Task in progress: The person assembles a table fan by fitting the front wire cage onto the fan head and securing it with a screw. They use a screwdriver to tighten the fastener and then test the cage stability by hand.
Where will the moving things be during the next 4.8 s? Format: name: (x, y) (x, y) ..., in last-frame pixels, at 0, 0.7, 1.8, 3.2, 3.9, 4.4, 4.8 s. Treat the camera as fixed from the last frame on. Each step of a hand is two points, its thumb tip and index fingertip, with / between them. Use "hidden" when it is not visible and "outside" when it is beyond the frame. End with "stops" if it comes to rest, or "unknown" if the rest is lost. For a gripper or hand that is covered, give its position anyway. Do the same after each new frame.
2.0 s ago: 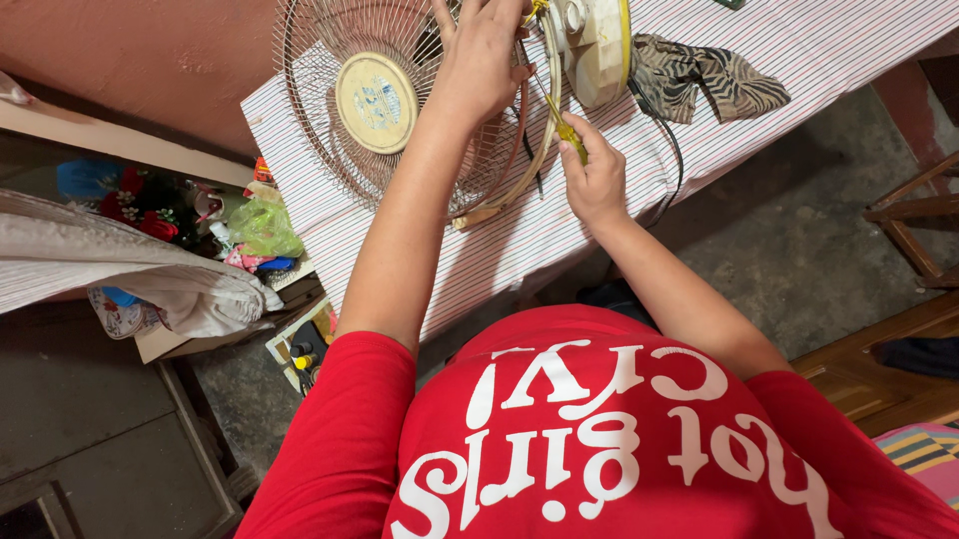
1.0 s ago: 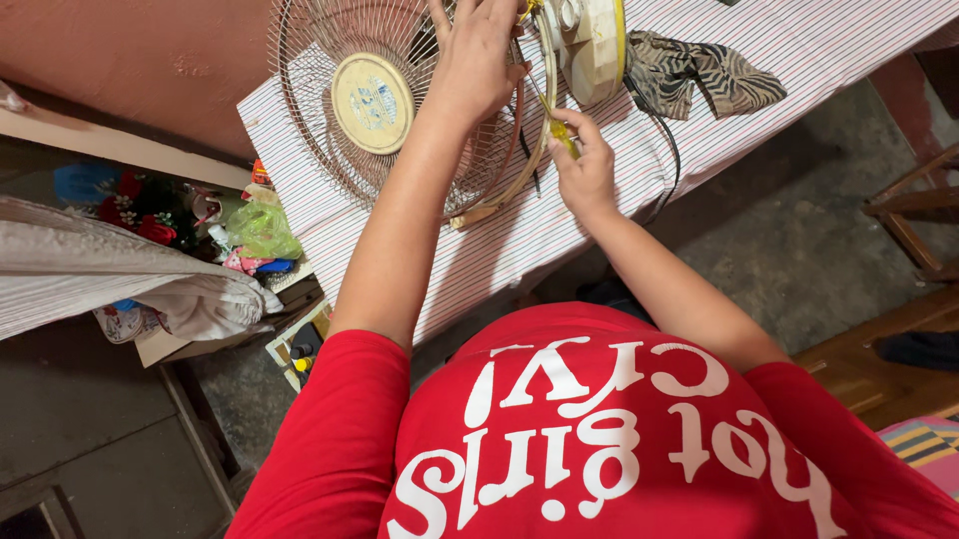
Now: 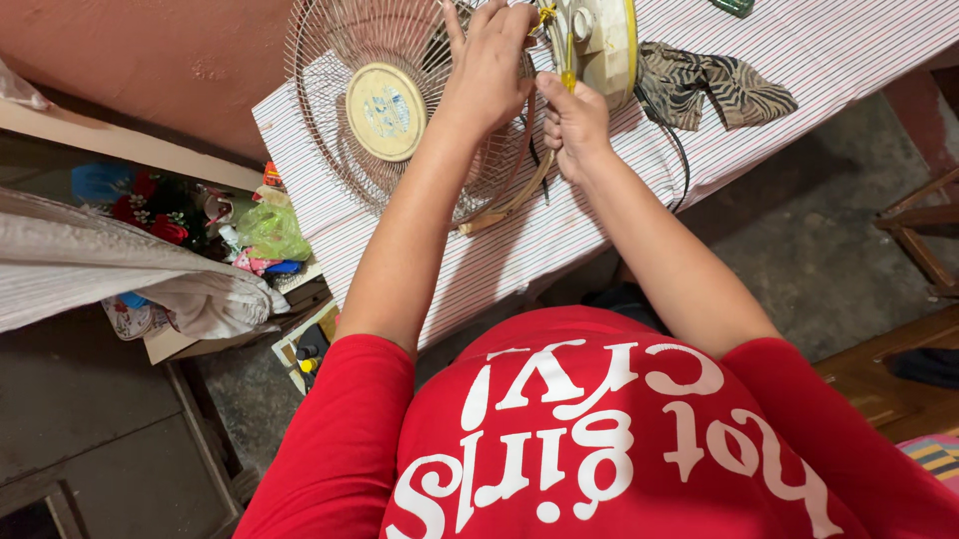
round wire front cage with cream hub: (391, 111) (389, 110) (417, 118) (410, 124) (408, 117) stops
yellow screwdriver: (568, 75) (577, 73) (586, 77) stops
cream table fan with pink blades: (533, 69) (514, 58) (521, 69) stops
pink cage rim ring: (420, 93) (419, 91) (439, 101) (433, 103) (433, 98) (438, 99) (430, 99)
left hand: (528, 76)/(530, 18) (450, 51)/(425, 5) (312, 133)/(344, 136) (310, 151)/(339, 142) (302, 149)/(333, 152) (324, 128)/(333, 155) (349, 92)/(300, 103)

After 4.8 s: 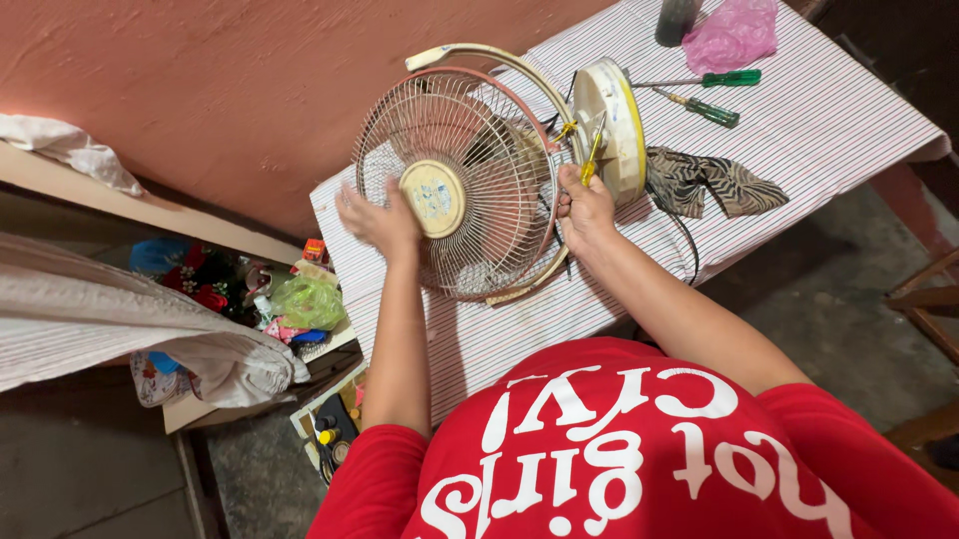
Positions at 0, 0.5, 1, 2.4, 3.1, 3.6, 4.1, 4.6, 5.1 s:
yellow screwdriver: (590, 163) (593, 158) (592, 161) (572, 210) (571, 208) (571, 207) (564, 126) (546, 127) (548, 135)
pink cage rim ring: (458, 183) (456, 180) (456, 183) (474, 194) stops
left hand: (394, 175)/(351, 183) (564, 204)/(545, 183) (560, 200)/(547, 190) (525, 199)/(524, 191) (529, 195)/(529, 192) stops
right hand: (565, 168)/(567, 170) (564, 165)/(566, 166) (561, 170)/(564, 167) (581, 223)/(579, 211) (578, 217)/(576, 208) (580, 218)/(577, 208) (561, 154)/(548, 142) (547, 150)/(526, 143) (539, 159)/(527, 143)

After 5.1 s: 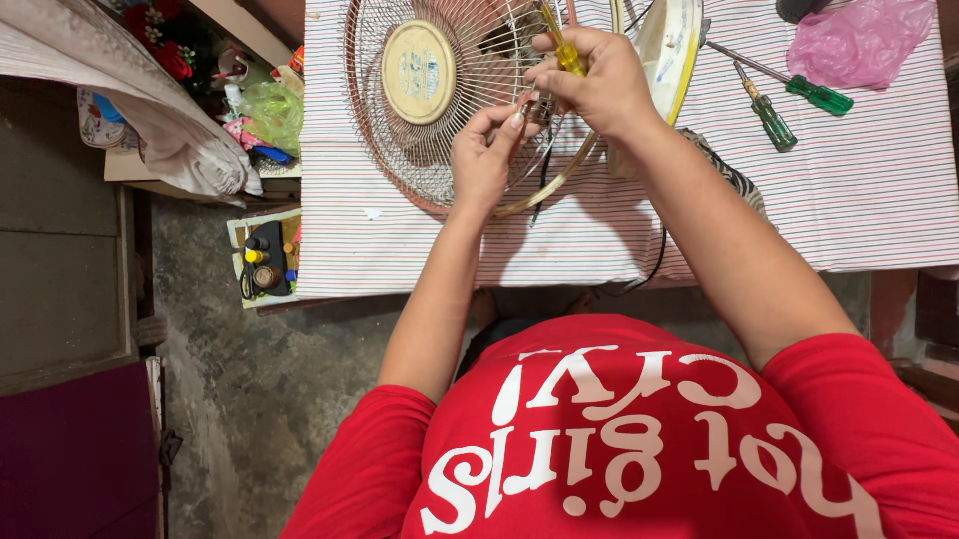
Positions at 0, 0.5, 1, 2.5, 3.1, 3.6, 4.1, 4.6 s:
yellow screwdriver: (563, 49) (573, 23) (639, 8) (733, 155) stops
pink cage rim ring: (457, 82) (461, 85) (466, 83) (472, 59) (488, 59) stops
left hand: (517, 119)/(524, 112) (523, 122)/(531, 117) (521, 125)/(527, 123) (525, 125)/(523, 103) (335, 44)/(365, 56) (344, 34)/(363, 43) (338, 26)/(363, 51) (338, 24)/(358, 52)
right hand: (541, 75)/(537, 48) (548, 59)/(548, 32) (620, 24)/outside (553, 101)/(553, 99) (593, 110)/(593, 94) (593, 110)/(597, 89) (590, 103)/(597, 84) (592, 99)/(593, 81)

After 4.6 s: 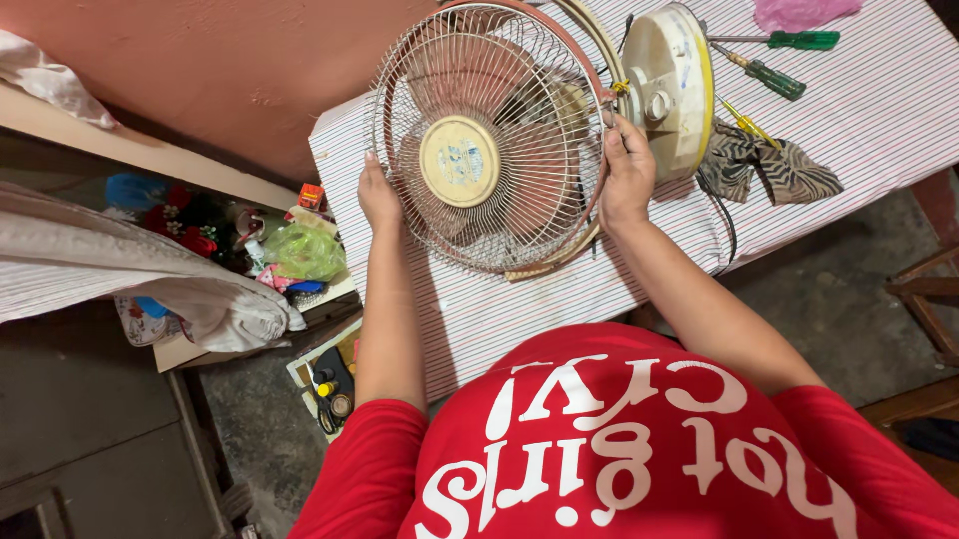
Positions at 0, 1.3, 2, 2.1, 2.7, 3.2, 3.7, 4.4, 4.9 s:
round wire front cage with cream hub: (463, 159) (559, 156) (559, 156) (559, 156) (559, 156) (559, 156) (559, 156) (559, 156) (454, 176)
pink cage rim ring: (496, 135) (532, 142) (526, 143) (526, 143) (530, 144) (525, 145) (523, 143) (512, 149) (508, 146)
left hand: (367, 155)/(386, 169) (616, 82)/(615, 81) (619, 82)/(614, 84) (616, 84)/(615, 85) (620, 89)/(619, 87) (609, 100)/(613, 94) (602, 100)/(608, 98) (547, 29)/(540, 16) (360, 180)/(374, 180)
right hand: (612, 133)/(604, 117) (626, 133)/(617, 115) (628, 132)/(620, 113) (627, 131)/(619, 113) (628, 132)/(619, 113) (621, 135)/(622, 121) (617, 137)/(629, 131) (612, 132)/(619, 111) (616, 128)/(632, 106)

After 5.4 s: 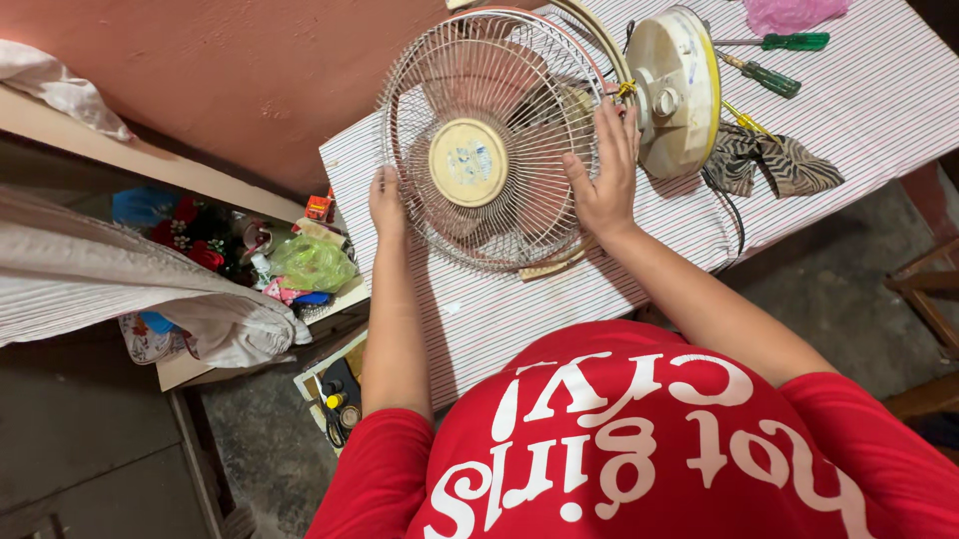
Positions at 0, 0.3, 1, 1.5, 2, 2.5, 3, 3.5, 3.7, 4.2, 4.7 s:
round wire front cage with cream hub: (470, 160) (472, 156) (475, 148) (482, 144) (476, 149) (470, 146) (469, 140) (468, 138) (467, 142) (464, 148) (460, 152)
pink cage rim ring: (502, 138) (503, 134) (507, 129) (507, 129) (506, 136) (509, 134) (517, 130) stops
left hand: (386, 169)/(386, 165) (393, 165)/(389, 164) (401, 163)/(396, 164) (405, 162)/(395, 164) (405, 164)/(394, 167) (410, 161)/(398, 164) (417, 160)/(398, 164) (421, 160)/(399, 164) (407, 164)/(402, 160) (385, 164)/(411, 159) (393, 163)/(419, 166)
right hand: (565, 157)/(597, 106) (572, 149)/(602, 106) (573, 148)/(591, 111) (581, 151)/(601, 111) (584, 50)/(588, 46) (552, 10)/(561, 27) (528, 6)/(540, 11) outside/(533, 7) outside/(520, 4) (501, 1)/(506, 3) (504, 2)/(509, 6)

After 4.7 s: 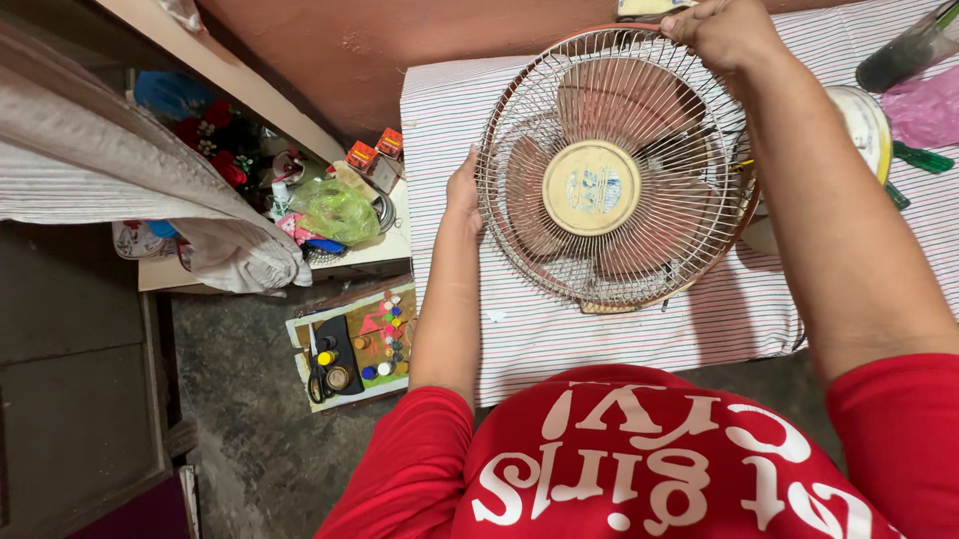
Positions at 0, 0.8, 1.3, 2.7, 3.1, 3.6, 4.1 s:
round wire front cage with cream hub: (593, 186) (578, 179) (562, 173) (592, 185) (588, 160) (588, 163) (610, 168)
cream table fan with pink blades: (692, 168) (692, 168) (692, 168) (696, 213) (696, 191) (686, 184) (702, 182)
pink cage rim ring: (620, 166) (611, 162) (606, 167) (628, 200) (626, 177) (623, 174) (636, 179)
left hand: (473, 145)/(495, 155) (469, 142)/(489, 149) (464, 140)/(484, 147) (516, 199)/(532, 194) (525, 202)/(533, 200) (519, 197)/(523, 198) (505, 182)/(517, 180)
right hand: (666, 26)/(668, 32) (806, 169)/(818, 154) (746, 182)/(752, 171) (679, 261)/(701, 254) (688, 229)/(724, 217) (689, 213)/(746, 196) (684, 232)/(734, 219)

